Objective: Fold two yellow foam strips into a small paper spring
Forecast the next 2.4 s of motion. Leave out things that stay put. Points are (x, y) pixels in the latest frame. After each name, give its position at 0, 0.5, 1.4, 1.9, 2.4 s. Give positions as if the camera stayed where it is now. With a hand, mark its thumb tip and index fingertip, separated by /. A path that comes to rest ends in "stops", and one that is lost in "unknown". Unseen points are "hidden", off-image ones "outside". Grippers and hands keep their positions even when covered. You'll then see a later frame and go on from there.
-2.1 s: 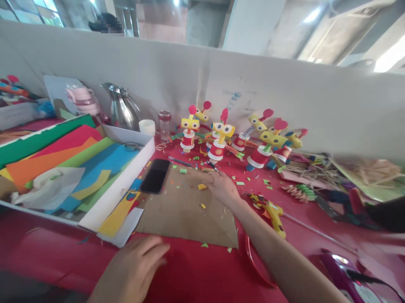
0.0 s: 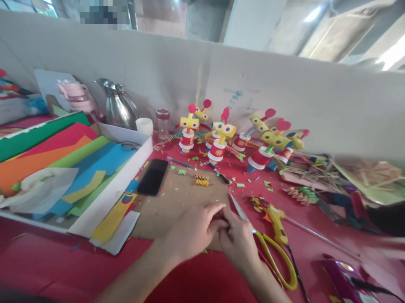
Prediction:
left hand: (221, 218)/(230, 206) (105, 272)/(114, 255) (128, 260)/(146, 244) unknown
right hand: (222, 224)/(213, 221) (202, 244)/(206, 263) (196, 231)/(193, 242) (181, 244)/(184, 259) (181, 246)/(171, 247)

